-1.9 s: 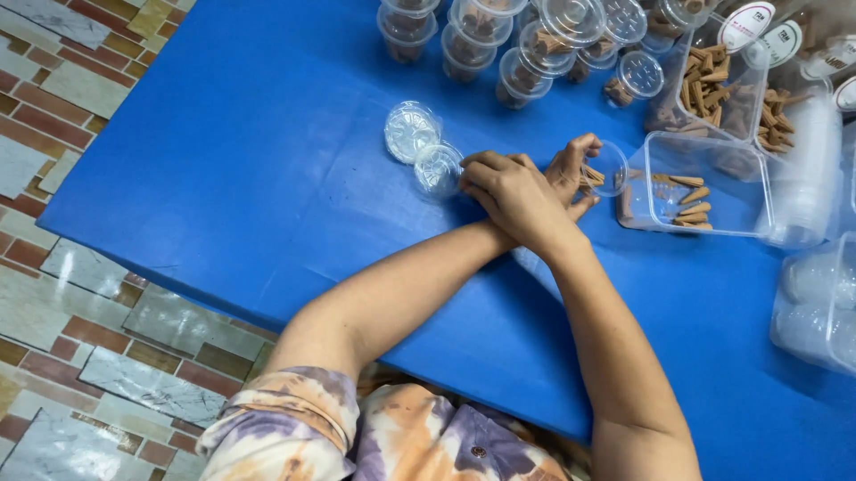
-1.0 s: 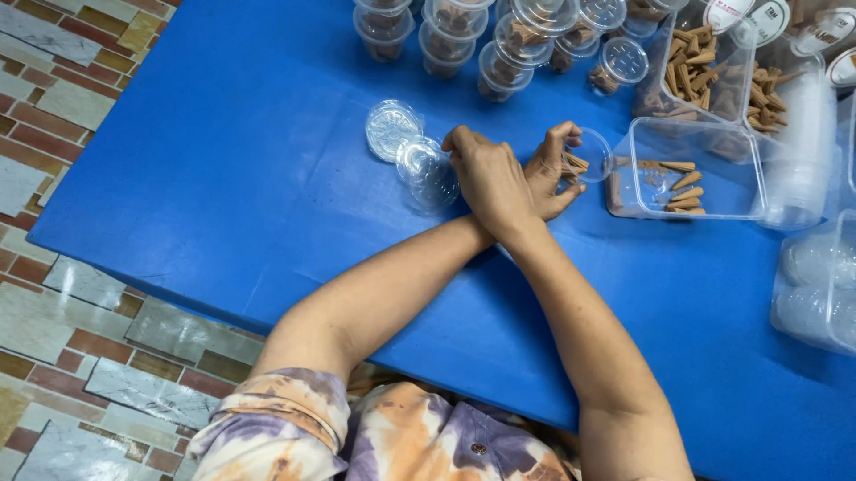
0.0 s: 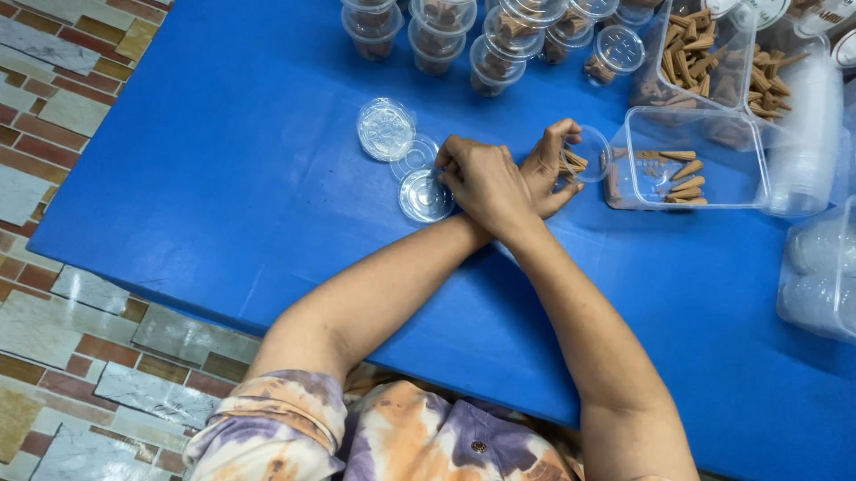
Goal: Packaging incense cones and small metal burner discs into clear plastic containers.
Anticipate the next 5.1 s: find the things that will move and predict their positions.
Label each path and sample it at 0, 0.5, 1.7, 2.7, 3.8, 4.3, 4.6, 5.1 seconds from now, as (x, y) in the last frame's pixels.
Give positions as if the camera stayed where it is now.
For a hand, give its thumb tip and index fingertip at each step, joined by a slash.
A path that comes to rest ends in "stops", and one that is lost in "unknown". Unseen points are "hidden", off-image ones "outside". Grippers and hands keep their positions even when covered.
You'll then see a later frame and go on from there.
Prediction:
clear plastic cup filled with incense cones: (582, 156) (581, 154) (587, 148) (587, 151) (592, 134) (594, 140) (596, 147) (595, 139)
clear round plastic lid: (425, 194) (421, 164) (657, 102) (603, 141) (601, 125) (597, 136) (601, 144) (598, 135)
left hand: (586, 181)/(584, 124) (586, 179)/(579, 120) (597, 181)/(574, 112) (604, 185)/(585, 121) (581, 148)/(579, 119) (583, 158)/(577, 132) (590, 169)/(597, 117) (593, 167)/(585, 108)
right hand: (448, 178)/(444, 167) (453, 161)/(441, 141) (699, 99)/(688, 108) (607, 169)/(614, 149) (617, 145)/(623, 141) (623, 136)/(626, 123) (632, 135)/(623, 129) (619, 151)/(620, 127)

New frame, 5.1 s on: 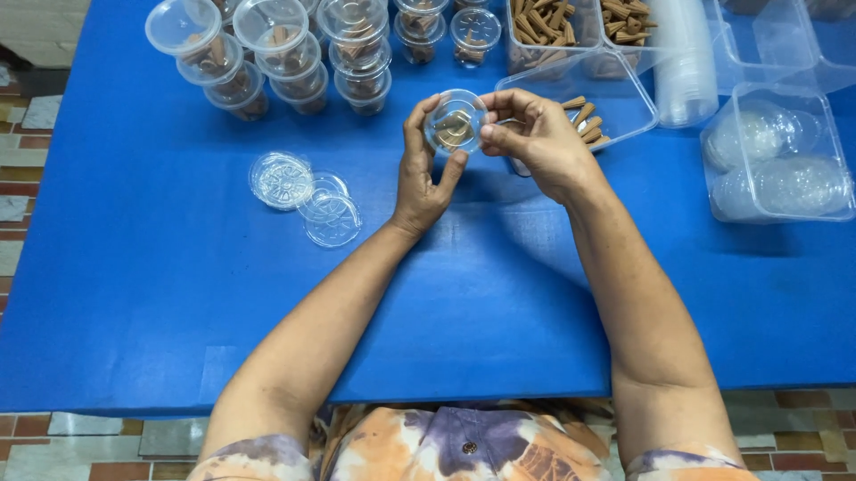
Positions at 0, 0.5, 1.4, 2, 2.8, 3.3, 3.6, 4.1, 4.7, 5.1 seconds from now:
clear plastic cup filled with incense cones: (455, 126) (454, 126) (471, 160) (447, 149) (458, 107) (492, 73) (470, 31) (470, 2) (477, 4) (477, 4)
clear round plastic lid: (456, 120) (456, 121) (472, 158) (447, 145) (458, 100) (491, 65) (470, 22) outside outside outside
left hand: (463, 151)/(434, 101) (462, 151)/(433, 95) (460, 179)/(475, 124) (428, 148)/(450, 106) (404, 129)/(398, 89) (410, 127)/(408, 93) (411, 127)/(412, 98) (412, 126)/(416, 103) stops
right hand: (477, 130)/(474, 106) (483, 117)/(475, 106) (484, 125)/(485, 132) (471, 129)/(469, 106) (440, 127)/(467, 89) (468, 82)/(504, 55) (454, 48)/(486, 12) (457, 23)/outside (472, 25)/outside (477, 28)/outside

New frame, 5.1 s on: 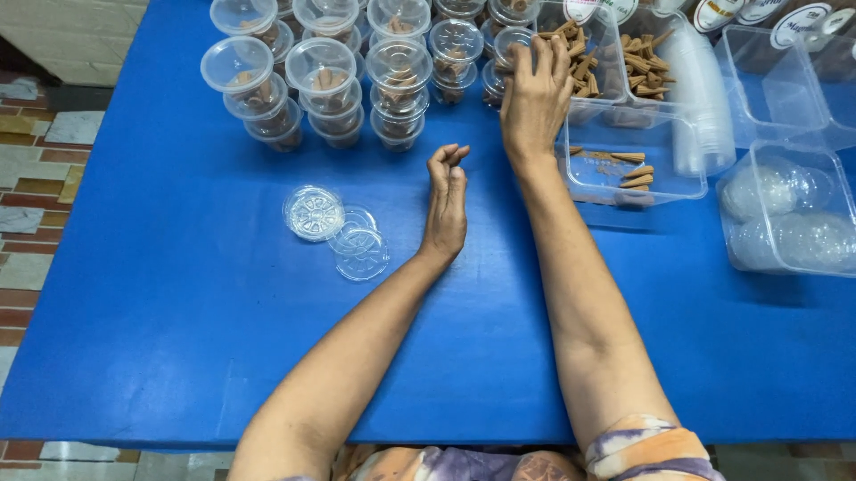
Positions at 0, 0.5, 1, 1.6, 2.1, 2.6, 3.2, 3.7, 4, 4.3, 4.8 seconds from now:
small clear plastic cup: hidden hidden hidden hidden hidden hidden (714, 163) (735, 169) (742, 154) (653, 165) (519, 214)
left hand: (455, 169)/(457, 149) (474, 185)/(474, 163) (489, 209)/(494, 202) (493, 210)/(500, 205) (494, 208)/(502, 204) (495, 209)/(503, 204) (495, 209)/(504, 205) (495, 211)/(503, 204) (502, 215)/(508, 197) (525, 230)/(523, 188) (523, 233)/(513, 174)
right hand: (512, 79)/(514, 49) (484, 130)/(473, 115) (509, 208)/(500, 205) (714, 129)/(686, 125) (766, 187)/(766, 159) (738, 160)/(735, 146) (737, 151)/(729, 153) (773, 152)/(769, 147) (792, 133)/(783, 138) (693, 136)/(679, 155) (529, 195)/(536, 182)

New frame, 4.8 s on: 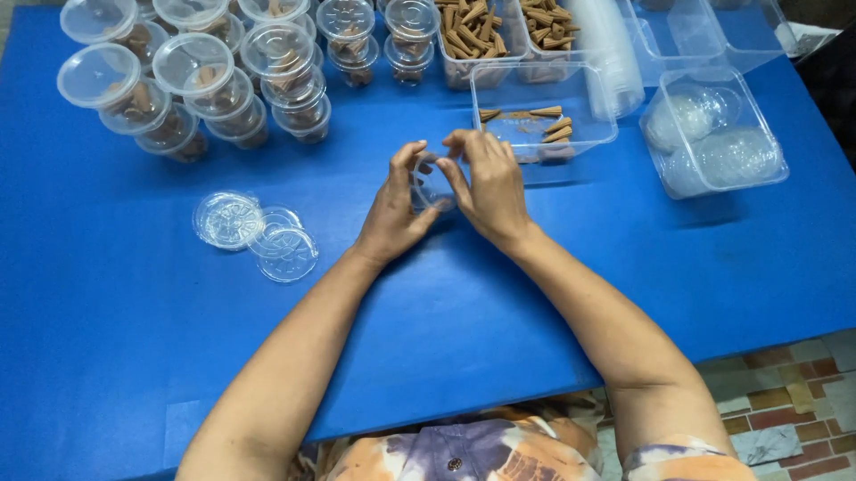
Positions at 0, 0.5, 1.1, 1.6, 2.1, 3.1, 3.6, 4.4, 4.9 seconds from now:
small clear plastic cup: (435, 182) (424, 171) (427, 175) (418, 164) (449, 140) (457, 141) stops
brown incense cone: hidden hidden hidden hidden hidden (545, 115) (480, 110) (460, 157) (460, 155)
left hand: (447, 201)/(421, 142) (427, 198)/(409, 139) (429, 205)/(415, 143) (445, 179)/(396, 138) (472, 160)/(424, 126) (476, 164)/(431, 121) (479, 165)/(437, 124) (483, 168)/(447, 127) (481, 167)/(445, 125)
right hand: (438, 161)/(443, 147) (414, 192)/(423, 195) (417, 195)/(420, 199) (535, 89)/(529, 87) (557, 108)/(548, 105) (552, 114)/(548, 111) (491, 116)/(491, 106) (480, 128)/(477, 129) (571, 130)/(556, 119)

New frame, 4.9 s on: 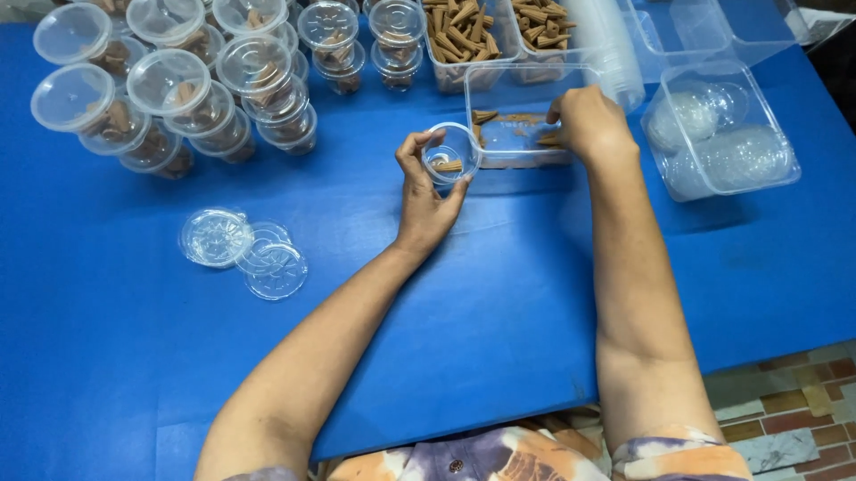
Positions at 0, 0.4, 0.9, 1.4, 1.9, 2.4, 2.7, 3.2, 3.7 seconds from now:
brown incense cone: hidden hidden (550, 86) (433, 152) (429, 156) (434, 158) (437, 155) (443, 157) (444, 160)
right hand: (567, 132)/(552, 122) (566, 134)/(549, 130) (540, 88)/(533, 85) (456, 141)/(446, 141) (437, 144)/(440, 149) (437, 151)/(428, 140) (531, 87)/(524, 83) (563, 127)/(546, 126) (546, 127)/(541, 127)

